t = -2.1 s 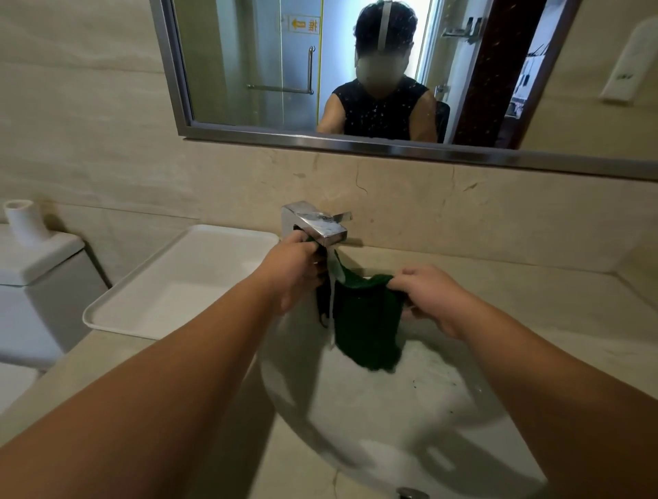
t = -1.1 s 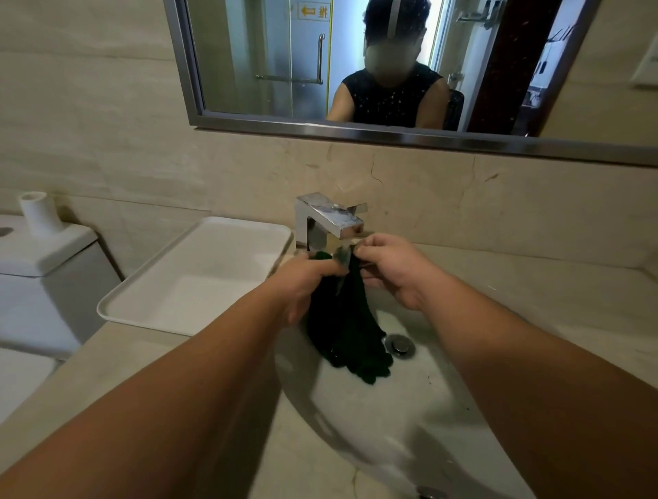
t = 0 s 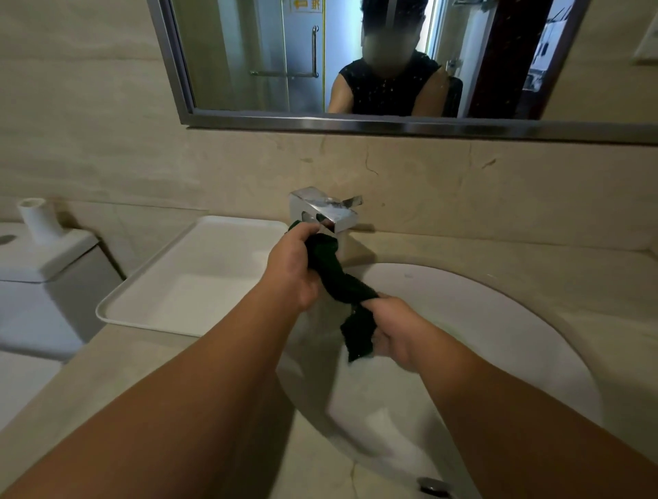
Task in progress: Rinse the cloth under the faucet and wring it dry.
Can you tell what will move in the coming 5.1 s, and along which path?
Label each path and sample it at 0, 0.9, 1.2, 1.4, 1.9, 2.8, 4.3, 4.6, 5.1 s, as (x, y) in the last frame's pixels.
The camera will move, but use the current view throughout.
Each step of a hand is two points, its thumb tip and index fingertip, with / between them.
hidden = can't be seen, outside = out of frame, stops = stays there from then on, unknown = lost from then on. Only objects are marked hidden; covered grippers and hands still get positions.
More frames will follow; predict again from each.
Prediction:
dark green cloth: (344, 289) (448, 300) (404, 271) (403, 289) (423, 299) (360, 318) (356, 299) (334, 310) (346, 305)
left hand: (323, 233)/(326, 232) (456, 245)/(473, 294) (420, 258)/(426, 267) (433, 309)/(440, 302) (408, 305)/(402, 305) (350, 281)/(354, 263) (320, 257)/(332, 239) (321, 270)/(339, 252) (292, 243)/(300, 244)
right hand: (360, 308)/(355, 310) (454, 279)/(443, 278) (441, 296)/(422, 226) (416, 307)/(409, 225) (434, 309)/(415, 300) (362, 297)/(368, 278) (375, 283)/(370, 278) (347, 291)/(330, 275) (387, 272)/(400, 287)

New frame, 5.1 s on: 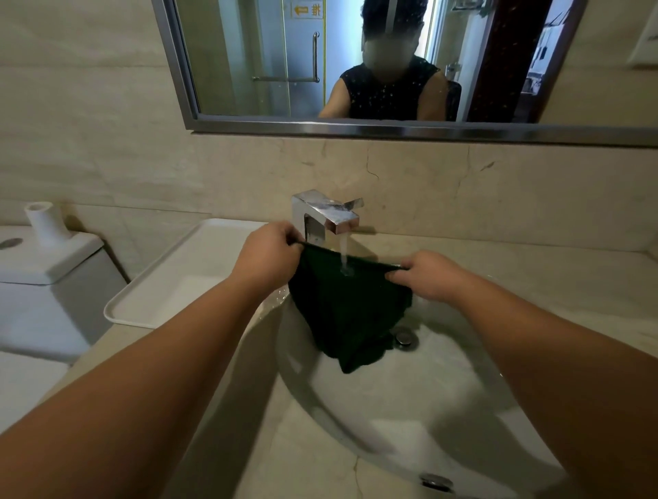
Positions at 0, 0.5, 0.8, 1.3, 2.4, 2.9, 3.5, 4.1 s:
dark green cloth: (347, 306) (348, 319) (353, 303) (335, 284) (353, 289) (357, 287) (348, 284) (405, 326)
left hand: (295, 244)/(303, 246) (348, 251)/(352, 265) (330, 253)/(336, 250) (293, 246)/(300, 239) (345, 263)/(346, 254) (367, 319)/(366, 261) (354, 259)/(354, 251) (451, 325)/(461, 315)
right hand: (388, 273)/(401, 288) (360, 280)/(343, 275) (358, 294)/(354, 272) (369, 333)/(374, 328) (347, 253)/(344, 245) (370, 270)/(355, 274) (360, 211)/(346, 210) (439, 310)/(426, 279)

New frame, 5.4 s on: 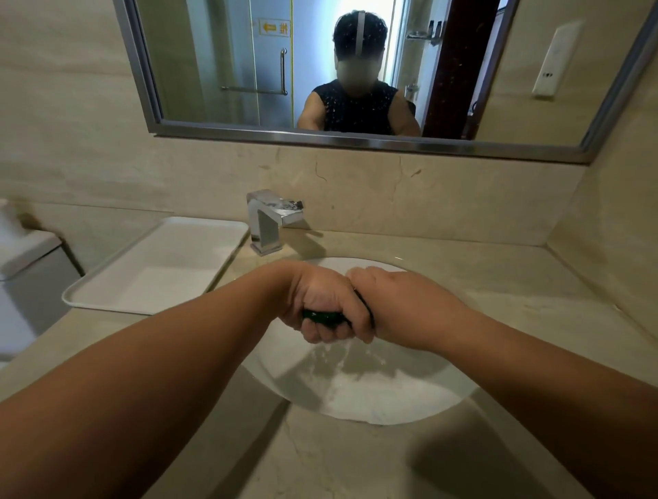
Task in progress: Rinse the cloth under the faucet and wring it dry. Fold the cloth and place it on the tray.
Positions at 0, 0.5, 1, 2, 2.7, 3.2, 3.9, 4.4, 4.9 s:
dark green cloth: (335, 316) (376, 314) (346, 257) (372, 293) (328, 284) (339, 287) (353, 291) (342, 286) (269, 269)
left hand: (361, 342)/(347, 327) (364, 308)/(366, 289) (340, 273)/(337, 275) (365, 283)/(365, 269) (353, 295)/(336, 285) (341, 302)/(336, 304) (342, 275)/(350, 257) (333, 310)/(328, 292) (244, 233)/(247, 236)
right hand: (357, 315)/(351, 284) (364, 336)/(378, 328) (364, 270)/(357, 235) (368, 314)/(369, 301) (358, 270)/(339, 236) (365, 278)/(359, 277) (350, 312)/(361, 309) (358, 275)/(358, 277) (246, 201)/(248, 193)

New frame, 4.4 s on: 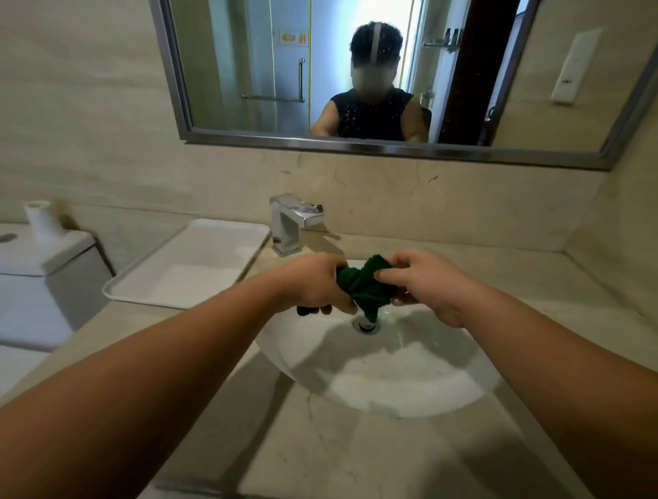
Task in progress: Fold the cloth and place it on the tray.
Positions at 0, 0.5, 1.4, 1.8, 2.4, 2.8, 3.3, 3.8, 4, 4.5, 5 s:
dark green cloth: (362, 285) (298, 264) (198, 304) (178, 319) (182, 355) (131, 179) (162, 362) (176, 327) (183, 330) (183, 328) (149, 311)
left hand: (353, 307)/(348, 290) (276, 231)/(279, 234) (162, 244)/(158, 235) (144, 271)/(137, 261) (108, 311)/(127, 310) (41, 144)/(44, 134) (75, 375)/(97, 365) (103, 286)/(103, 285) (113, 297)/(117, 288) (113, 293)/(126, 274) (78, 247)/(95, 254)
right hand: (377, 275)/(377, 276) (279, 202)/(281, 195) (149, 201)/(186, 218) (234, 243)/(247, 251) (236, 294)/(224, 293) (199, 142)/(196, 129) (237, 341)/(226, 336) (217, 287)/(221, 276) (219, 289)/(223, 277) (224, 289)/(223, 284) (210, 261)/(203, 257)

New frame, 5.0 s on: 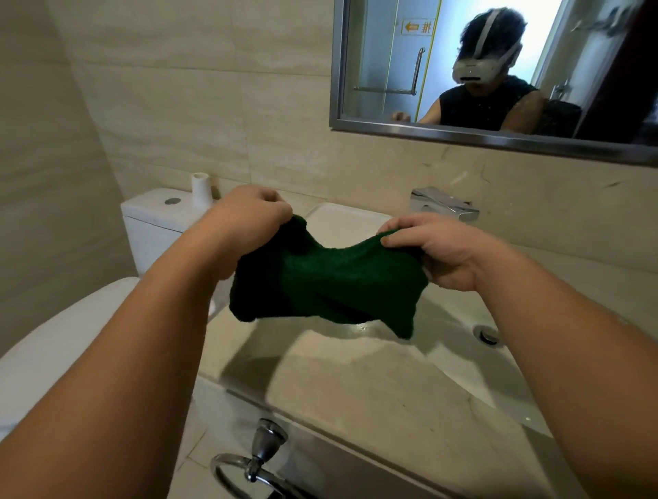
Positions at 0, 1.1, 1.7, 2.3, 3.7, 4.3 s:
dark green cloth: (329, 282) (316, 322) (321, 322) (307, 341) (333, 322) (310, 319)
left hand: (288, 216)/(295, 224) (411, 340)/(396, 337) (431, 336)/(407, 337) (267, 366)/(270, 384) (297, 298)/(286, 289) (313, 309)/(302, 285)
right hand: (383, 245)/(376, 240) (397, 287)/(392, 292) (425, 285)/(411, 287) (283, 284)/(273, 283) (362, 299)/(354, 268) (341, 275)/(333, 264)

